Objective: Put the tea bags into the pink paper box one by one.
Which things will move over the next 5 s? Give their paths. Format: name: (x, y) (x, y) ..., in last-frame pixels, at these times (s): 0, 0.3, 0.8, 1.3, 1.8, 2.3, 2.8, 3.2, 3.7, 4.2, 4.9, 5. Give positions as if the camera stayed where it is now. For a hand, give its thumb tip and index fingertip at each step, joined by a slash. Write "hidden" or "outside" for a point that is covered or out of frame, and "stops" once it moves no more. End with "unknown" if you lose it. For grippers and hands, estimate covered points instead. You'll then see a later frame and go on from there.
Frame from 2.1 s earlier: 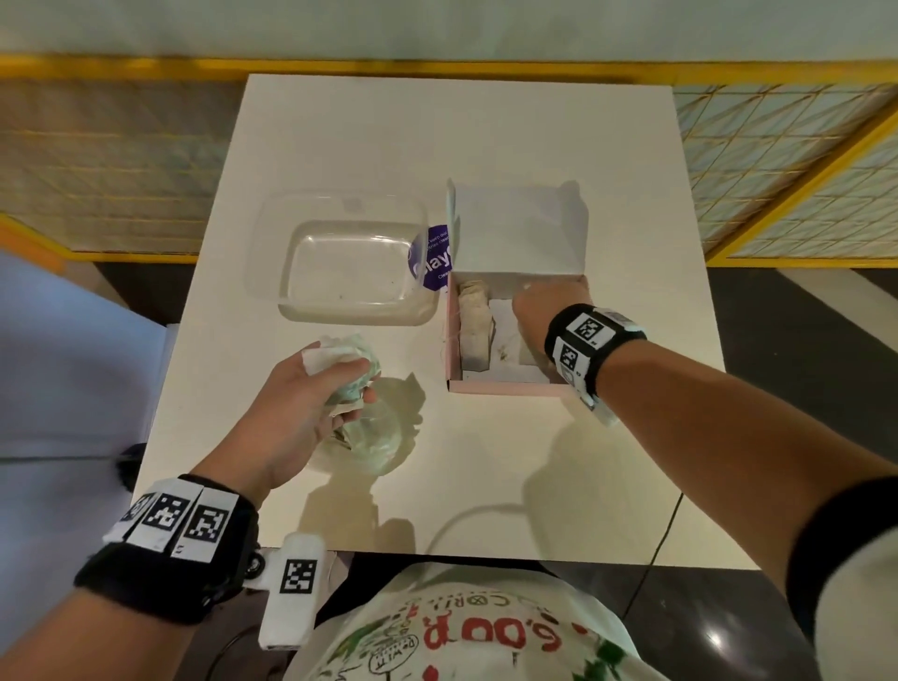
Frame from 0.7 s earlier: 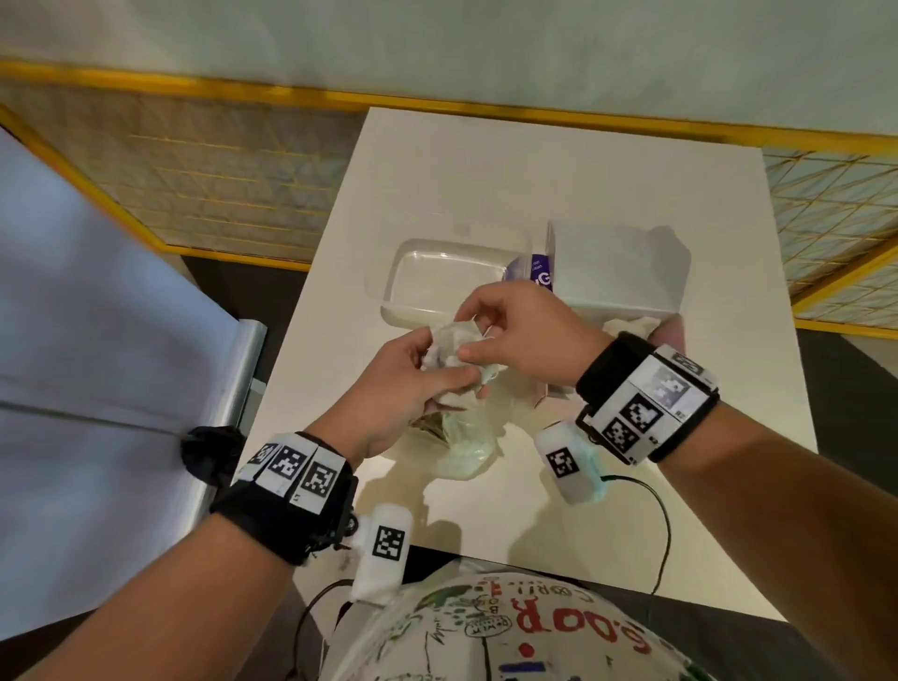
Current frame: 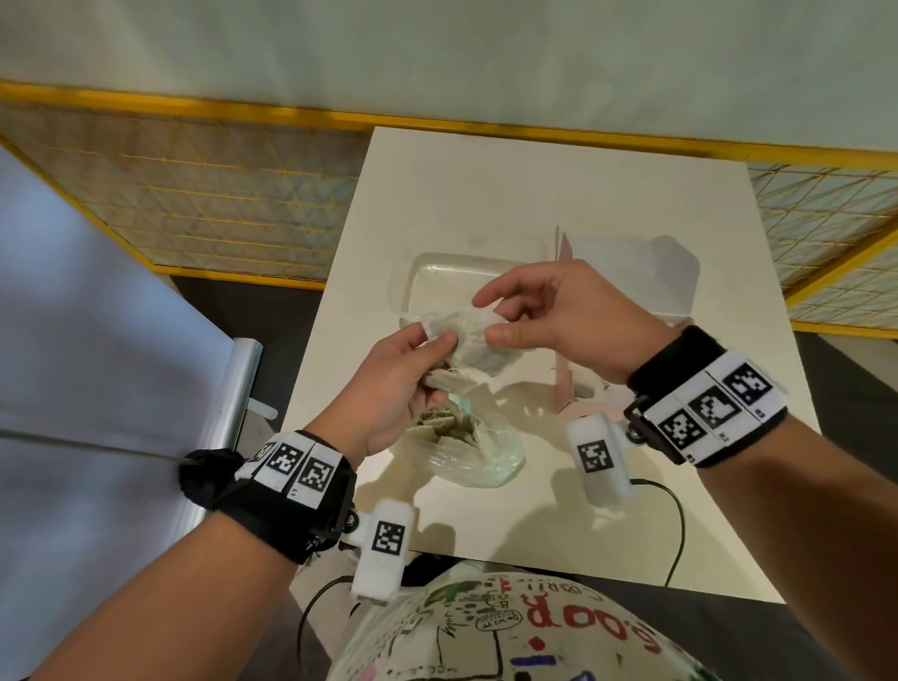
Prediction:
bunch of white tea bags: (443, 359) (435, 365) (437, 372) (474, 365) (481, 393) (485, 395) (485, 398) (496, 391) (465, 398) (436, 378) hidden hidden
white tea bag: (474, 340) (465, 351) (484, 336) (567, 312) (641, 362) hidden hidden hidden hidden hidden hidden hidden
white tea bag: hidden hidden hidden hidden hidden hidden hidden hidden (476, 355) (458, 367) (624, 345) (637, 349)
left hand: (455, 335)/(465, 331) (449, 329)/(463, 330) (447, 313)/(468, 335) (498, 362)/(501, 352) (502, 390)/(503, 382) (499, 392)/(506, 386) (504, 395)/(506, 390) (503, 397)/(505, 372) (446, 402)/(454, 356) (440, 364)/(440, 335) (619, 349)/(616, 330) (636, 348)/(632, 326)
right hand: (487, 339)/(477, 306) (456, 337)/(469, 321) (488, 313)/(508, 314) (575, 314)/(576, 299) (655, 369)/(643, 360) (640, 349)/(633, 341) (657, 356)/(652, 358) (561, 341)/(552, 336) (494, 339)/(492, 329) (459, 348)/(465, 352) (634, 335)/(635, 329) (635, 343)/(643, 335)

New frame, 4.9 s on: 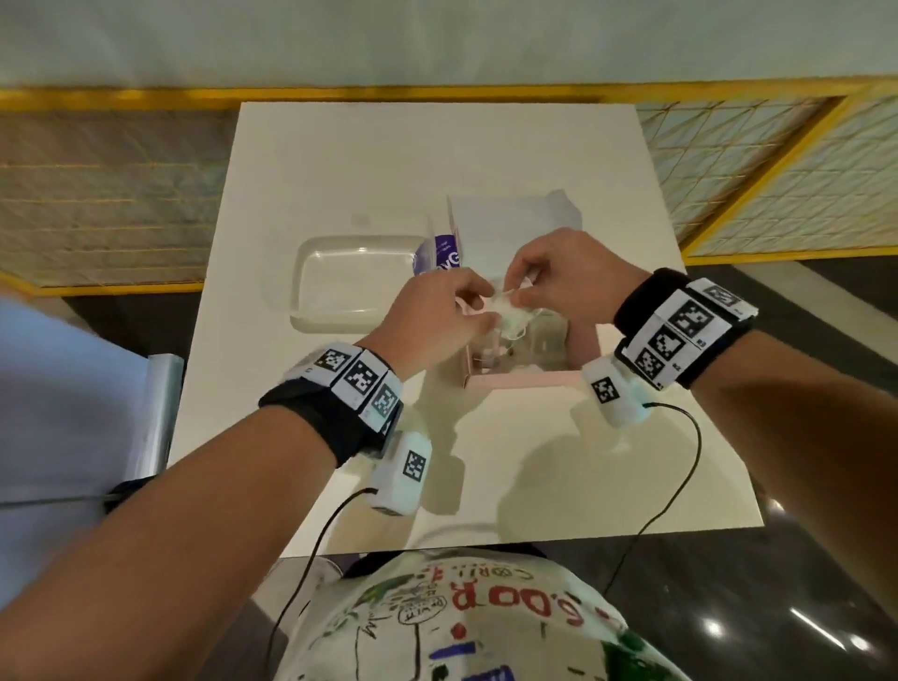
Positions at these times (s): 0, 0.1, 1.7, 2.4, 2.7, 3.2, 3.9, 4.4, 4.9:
bunch of white tea bags: hidden hidden hidden hidden hidden (338, 424) (287, 381) (293, 326) (296, 319)
left hand: (498, 317)/(493, 297) (517, 313)/(512, 291) (508, 335)/(501, 349) (322, 450)/(327, 430) (333, 462)/(334, 437) (325, 459)/(328, 424) (248, 288)/(357, 311) (292, 289)/(330, 291) (292, 288)/(336, 294)
right hand: (511, 301)/(510, 294) (515, 308)/(521, 298) (553, 345)/(559, 341) (344, 449)/(350, 419) (359, 439)/(350, 416) (354, 425)/(344, 414) (291, 352)/(279, 346) (307, 312)/(325, 268) (346, 323)/(327, 277)

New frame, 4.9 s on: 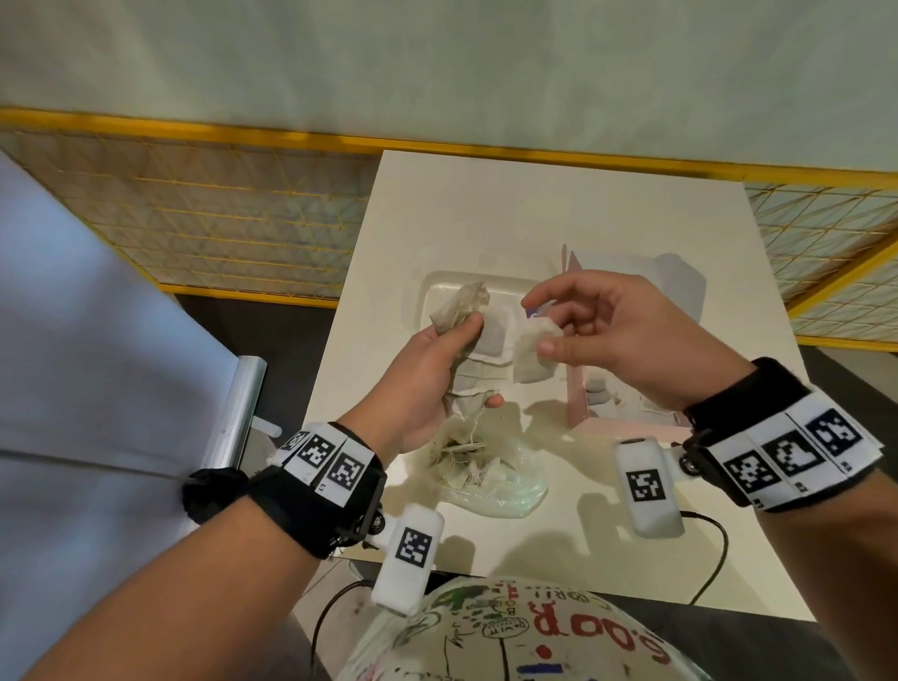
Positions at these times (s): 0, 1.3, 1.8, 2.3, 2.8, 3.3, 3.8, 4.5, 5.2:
bunch of white tea bags: (474, 341) (487, 390) (480, 382) (488, 387) (481, 385) (486, 404) (490, 415) (481, 403) (439, 405)
white tea bag: (535, 350) (533, 312) (498, 391) (505, 392) (634, 351) (600, 390) (593, 391) hidden hidden
white tea bag: hidden hidden hidden hidden hidden hidden hidden (517, 376) (468, 396)
left hand: (482, 314)/(508, 323) (502, 360)/(515, 377) (491, 335)/(503, 357) (489, 337)/(514, 361) (476, 348)/(496, 365) (479, 366)/(495, 375) (482, 378)/(502, 387) (509, 400)/(504, 376) (450, 361)/(468, 365)
right hand: (539, 350)/(525, 308) (546, 312)/(561, 309) (506, 389)/(503, 387) (513, 381)/(515, 367) (644, 349)/(641, 341) (617, 392)/(603, 388) (602, 391)/(587, 378) (497, 370)/(502, 369) (457, 399)/(456, 353)

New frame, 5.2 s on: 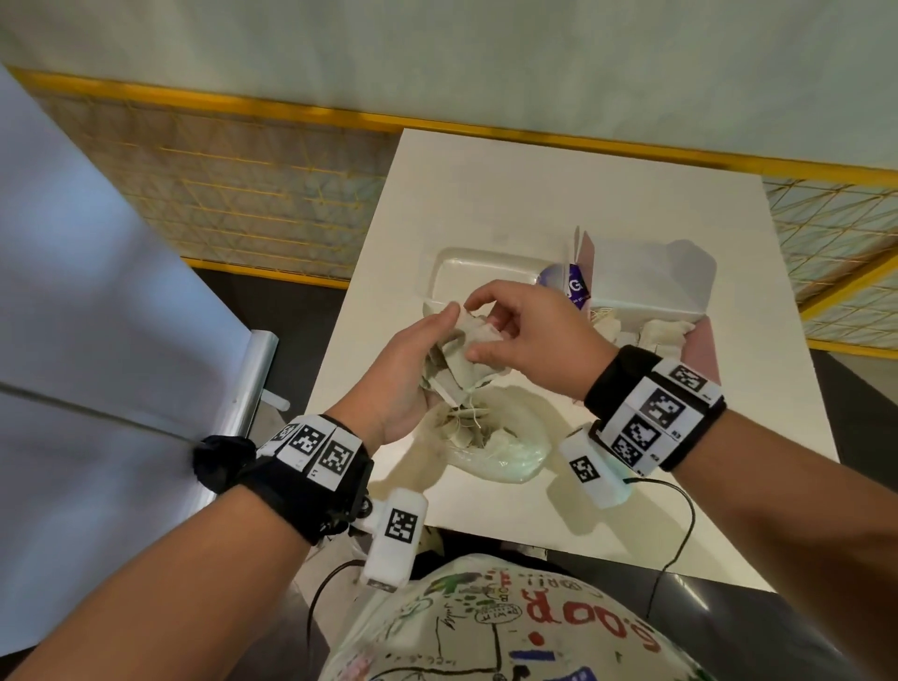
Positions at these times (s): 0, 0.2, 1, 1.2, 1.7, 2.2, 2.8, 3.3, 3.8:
bunch of white tea bags: (449, 359) (451, 347) (492, 357) (504, 359) (521, 369) (530, 378) (481, 361) (461, 356) (442, 348)
white tea bag: (477, 351) (478, 342) (570, 321) (602, 316) (668, 381) hidden hidden hidden hidden
white tea bag: hidden hidden hidden hidden hidden hidden (527, 356) (541, 337) (478, 367)
left hand: (462, 315)/(478, 324) (471, 363)/(473, 323) (515, 368)/(513, 342) (529, 368)/(523, 344) (529, 352)/(531, 349) (527, 360)/(537, 358) (506, 359)/(490, 332) (466, 346)/(472, 327) (455, 364)/(457, 318)
right hand: (466, 352)/(467, 310) (467, 333)/(485, 294) (579, 326)/(585, 314) (615, 321)/(610, 312) (684, 376)/(691, 382) (655, 351)/(658, 352) (525, 351)/(525, 338) (523, 318)/(523, 315) (473, 354)/(468, 340)

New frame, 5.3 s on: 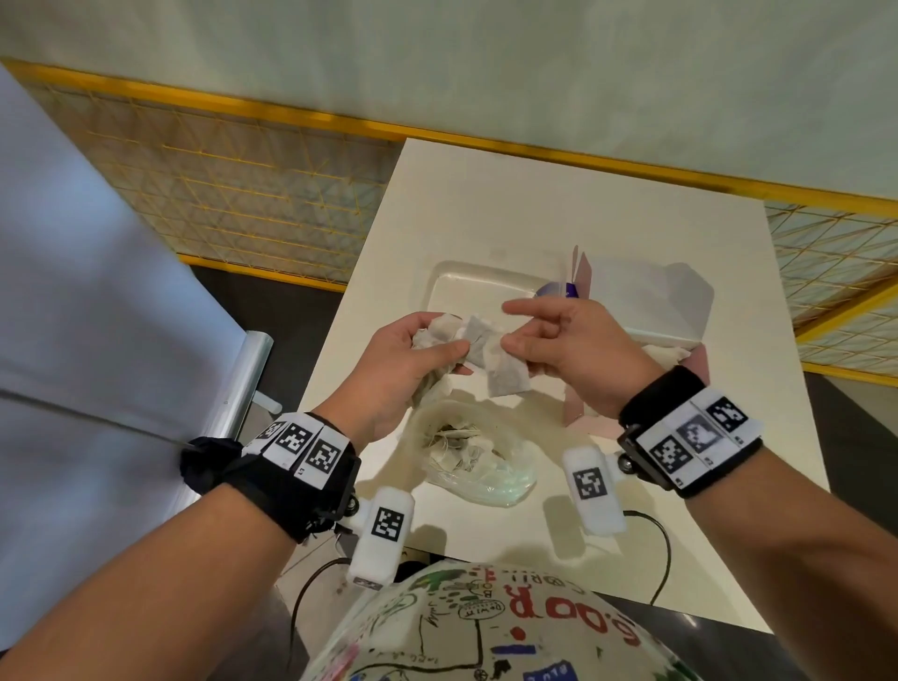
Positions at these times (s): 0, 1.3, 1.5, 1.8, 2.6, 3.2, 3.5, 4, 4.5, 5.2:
bunch of white tea bags: (443, 345) (477, 364) (481, 359) (489, 374) (527, 399) (492, 404) (501, 404) (517, 403) (474, 394) (435, 380)
white tea bag: (504, 365) (491, 389) (503, 383) (515, 344) (666, 370) (650, 394) hidden hidden hidden hidden
white tea bag: hidden hidden hidden hidden hidden hidden hidden hidden (517, 356) (467, 374)
left hand: (463, 348)/(460, 326) (496, 378)/(488, 316) (496, 379)/(489, 326) (506, 387)/(504, 353) (534, 397)/(533, 385) (499, 397)/(492, 386) (508, 399)/(501, 388) (524, 398)/(523, 379) (485, 381)/(478, 350) (447, 373)/(469, 338)
right hand: (505, 342)/(502, 314) (483, 360)/(498, 355) (494, 354)/(508, 334) (522, 348)/(527, 328) (682, 362)/(682, 352) (673, 392)/(653, 388) (657, 410)/(654, 413) (567, 373)/(565, 365) (533, 356)/(524, 351) (487, 384)/(495, 374)

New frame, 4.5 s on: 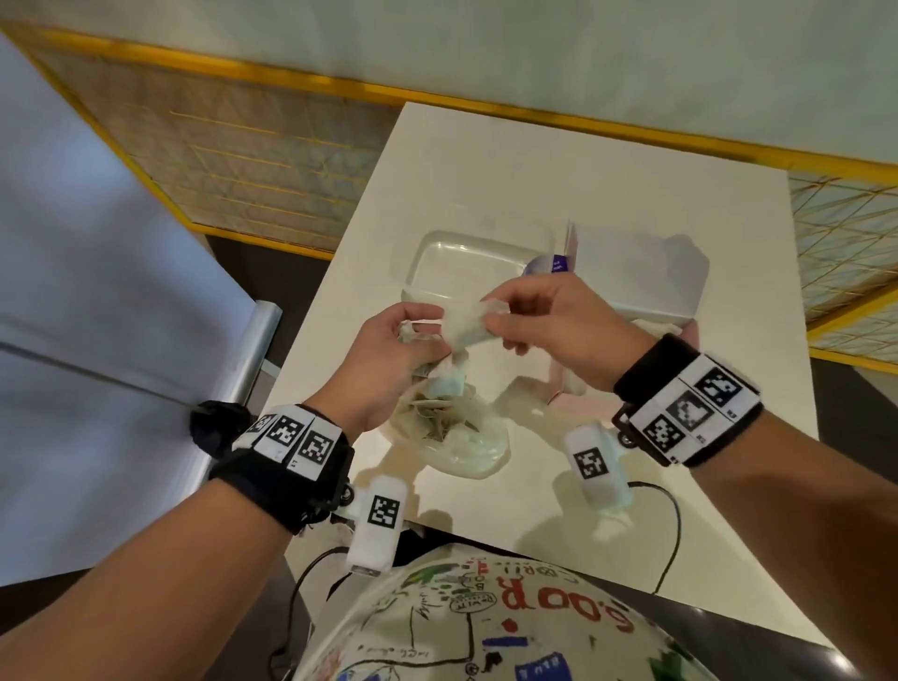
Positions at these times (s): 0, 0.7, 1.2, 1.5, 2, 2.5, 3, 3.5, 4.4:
bunch of white tea bags: (435, 362) (390, 345) (434, 343) (438, 351) (443, 377) (452, 389) hidden hidden hidden
white tea bag: (470, 323) (422, 340) (479, 323) (591, 327) (575, 384) (574, 371) hidden hidden hidden
white tea bag: hidden hidden hidden hidden hidden hidden (494, 363) (495, 336) hidden
left hand: (446, 349)/(442, 318) (400, 338)/(430, 305) (478, 343)/(477, 332) (480, 344)/(482, 331) (472, 361)/(475, 354) (476, 380)/(481, 365) (488, 394)/(506, 329) (504, 360)/(509, 336) (411, 396)/(417, 390)
right hand: (487, 323)/(478, 318) (440, 351)/(447, 340) (487, 331)/(489, 325) (608, 326)/(611, 323) (582, 387)/(574, 387) (580, 369)/(581, 353) (546, 319)/(545, 318) (511, 324)/(515, 327) (641, 363)/(647, 367)

